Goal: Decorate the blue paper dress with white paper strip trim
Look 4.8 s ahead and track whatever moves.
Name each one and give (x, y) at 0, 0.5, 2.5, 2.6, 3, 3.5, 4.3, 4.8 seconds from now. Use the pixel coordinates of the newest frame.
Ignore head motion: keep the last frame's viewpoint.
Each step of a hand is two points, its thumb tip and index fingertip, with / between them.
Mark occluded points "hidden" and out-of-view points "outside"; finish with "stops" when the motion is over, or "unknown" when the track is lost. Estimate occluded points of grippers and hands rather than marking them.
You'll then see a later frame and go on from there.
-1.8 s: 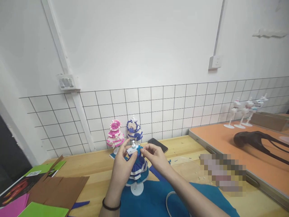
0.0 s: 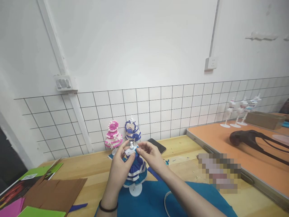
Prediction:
right hand: (138, 149)/(138, 146) (143, 147)/(140, 147) outside outside outside outside (181, 214)/(174, 202) (181, 211)/(175, 198)

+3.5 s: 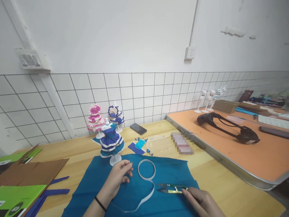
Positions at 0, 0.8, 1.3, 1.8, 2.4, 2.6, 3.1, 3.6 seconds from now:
yellow and black thread snips: (173, 189) (166, 186) (161, 184) stops
left hand: (135, 162)/(134, 168) (143, 168)/(142, 171) (142, 168)/(142, 171) (139, 169)/(140, 172) (140, 180)/(143, 183) (141, 181)/(143, 184) (142, 182)/(145, 183) (144, 177)/(144, 174)
right hand: (184, 190)/(194, 207) (143, 167)/(140, 161) (145, 166)/(142, 159) (147, 166)/(145, 164) (151, 175)/(144, 177) (151, 174)/(144, 176) (150, 175)/(144, 176) (143, 168)/(142, 162)

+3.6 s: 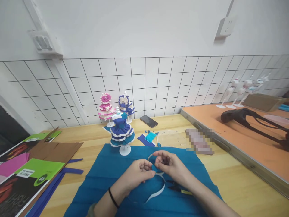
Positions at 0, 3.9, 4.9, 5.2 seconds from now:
blue paper dress on mini mannequin: (122, 131) (121, 132) (123, 132) (120, 138)
left hand: (155, 173)/(155, 169) (119, 133)/(111, 118) (120, 105)/(116, 101) (114, 104)/(111, 101)

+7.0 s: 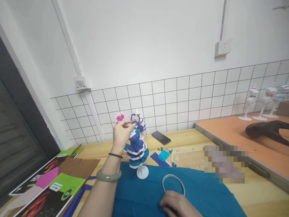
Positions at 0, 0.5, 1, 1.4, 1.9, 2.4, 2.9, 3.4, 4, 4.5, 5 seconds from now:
left hand: (136, 124)/(133, 122) (139, 126)/(136, 123) (137, 123)/(135, 120) (129, 148)/(127, 154) (141, 154)/(138, 160) (141, 155)/(138, 160) (140, 156)/(138, 160) (138, 158)/(137, 160) (129, 155)/(127, 154) (126, 153)/(122, 149) (174, 195)/(172, 202)
right hand: (164, 207)/(160, 213) (163, 206)/(160, 212) (163, 205)/(160, 212) (163, 205)/(160, 211) (161, 203)/(159, 207) (161, 203)/(159, 207) (161, 202)/(158, 206) (162, 203)/(157, 204) (164, 204)/(157, 202) (165, 195)/(158, 191) (185, 187)/(176, 187)

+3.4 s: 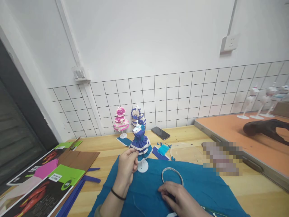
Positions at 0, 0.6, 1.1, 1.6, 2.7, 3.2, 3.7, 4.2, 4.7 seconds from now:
roll of white tape strip: (173, 178) (173, 178) (173, 178) (172, 178) (176, 171) (177, 174) (178, 176) stops
left hand: (140, 151)/(138, 153) (131, 148)/(129, 147) (128, 146)/(124, 142) (176, 186)/(174, 193) (176, 192)/(175, 197) (184, 192)/(181, 196) (186, 196)/(183, 198) (184, 198)/(184, 203) (183, 199)/(183, 188)
right hand: (162, 194)/(157, 195) (164, 194)/(158, 193) (165, 186)/(158, 183) (185, 179)/(175, 179) (185, 180)/(182, 181) (188, 188)/(187, 195) unknown

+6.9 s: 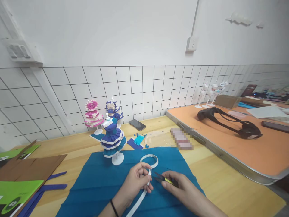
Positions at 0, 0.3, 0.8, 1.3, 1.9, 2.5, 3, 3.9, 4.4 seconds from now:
roll of white tape strip: (149, 162) (149, 161) (150, 163) (150, 163) (150, 164) (149, 168) (145, 168) stops
yellow and black thread snips: (164, 179) (162, 177) (158, 176) (157, 175) (158, 177) (167, 189) (166, 191) hidden hidden
left hand: (154, 175)/(151, 169) (155, 176)/(152, 169) (155, 178)/(153, 170) (155, 178)/(152, 170) (154, 178)/(151, 167) (148, 174)/(144, 156) (144, 171)/(145, 163) (133, 160)/(136, 152) (136, 157)/(138, 156)
right hand: (162, 181)/(161, 184) (159, 179)/(157, 179) (157, 178)/(156, 181) (157, 176)/(156, 183) (159, 180)/(156, 180) (169, 193)/(164, 189) (156, 171)/(151, 167) (135, 152)/(131, 153) (135, 152)/(129, 153)

